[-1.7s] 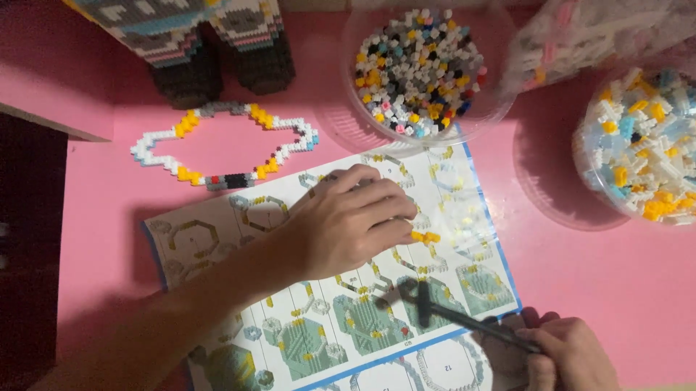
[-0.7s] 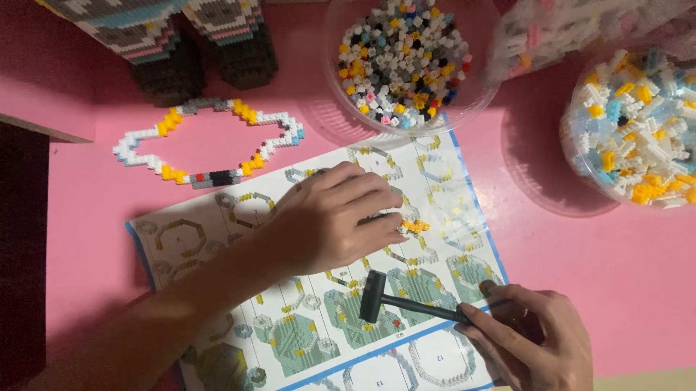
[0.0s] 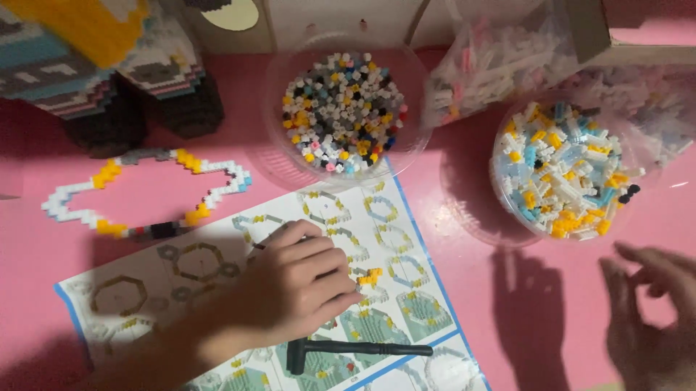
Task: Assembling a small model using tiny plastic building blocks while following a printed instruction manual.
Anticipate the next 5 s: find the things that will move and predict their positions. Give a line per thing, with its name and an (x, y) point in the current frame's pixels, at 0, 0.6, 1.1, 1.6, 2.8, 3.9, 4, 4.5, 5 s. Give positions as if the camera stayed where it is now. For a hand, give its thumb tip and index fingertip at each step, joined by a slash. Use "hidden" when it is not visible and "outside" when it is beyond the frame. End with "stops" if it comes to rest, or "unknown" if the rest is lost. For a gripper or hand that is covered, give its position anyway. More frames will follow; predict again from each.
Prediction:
grey block strip with yellow ends: (365, 278) (366, 285) (364, 287) (335, 287) (345, 295) (340, 288) (348, 286) (349, 297) (326, 309)
tiny yellow block: hidden (619, 183) (637, 176) (479, 269) (301, 266) (306, 284) (304, 280) (315, 294) (315, 294)
left hand: (366, 286)/(339, 297) (366, 293)/(351, 297) (365, 293)/(351, 290) (359, 292)/(365, 259) (293, 266)/(297, 258) (306, 288)/(314, 276) (308, 285)/(321, 273) (308, 289)/(325, 283) (306, 287)/(316, 281)
right hand: (617, 249)/(625, 239) (639, 183)/(635, 173) (652, 176)/(649, 172) (477, 270)/(466, 275) (380, 295)/(387, 273) (328, 297)/(329, 277) (331, 297)/(330, 278) (325, 311)/(331, 288) (329, 313)/(322, 299)

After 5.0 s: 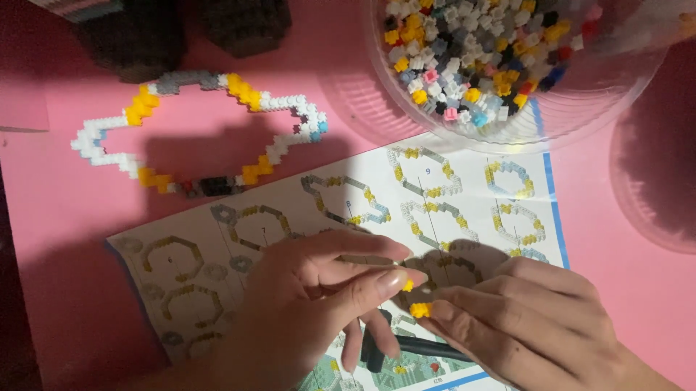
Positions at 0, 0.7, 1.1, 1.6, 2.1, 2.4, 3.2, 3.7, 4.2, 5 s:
small black toy hammer: (430, 348) (430, 348) (430, 348) (430, 348) (430, 348) (430, 348) (430, 348) (430, 348) (447, 345) (517, 367)
grey block strip with yellow ends: (424, 311) (425, 305) (423, 301) (424, 300) (426, 301) (425, 298) (419, 293) (433, 283) (488, 278) (482, 290)
tiny yellow block: (408, 286) (410, 290) (410, 291) (410, 289) (412, 291) (411, 289) (407, 286) (418, 276) (428, 268) (430, 279)
left hand: (398, 279)/(406, 266) (402, 285)/(404, 271) (401, 283)/(403, 273) (401, 287)/(404, 276) (402, 289)/(405, 279) (403, 281)/(408, 275) (399, 274)/(398, 282) (400, 275)/(407, 214) (401, 291)/(411, 257) (403, 269)/(412, 265)
right hand: (435, 325)/(429, 307) (454, 335)/(426, 318) (448, 323)/(425, 313) (442, 323)/(427, 313) (441, 320)/(428, 314) (442, 316)/(428, 305) (423, 305)/(423, 305) (455, 300)/(436, 283) outside/(488, 329) outside

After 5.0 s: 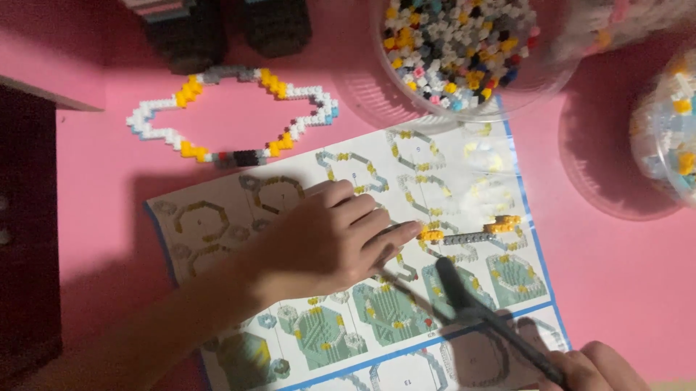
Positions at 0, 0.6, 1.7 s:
small black toy hammer: (502, 329) (482, 285) (598, 256)
grey block strip with yellow ends: (468, 237) (473, 232) (447, 231)
tiny yellow block: (425, 231) hidden (406, 236)
left hand: (403, 225)/(411, 221) (403, 229)/(386, 236) (403, 232)/(396, 227)
right hand: (543, 344)/(538, 360) (524, 336)/(522, 333) (619, 308)/(600, 312)

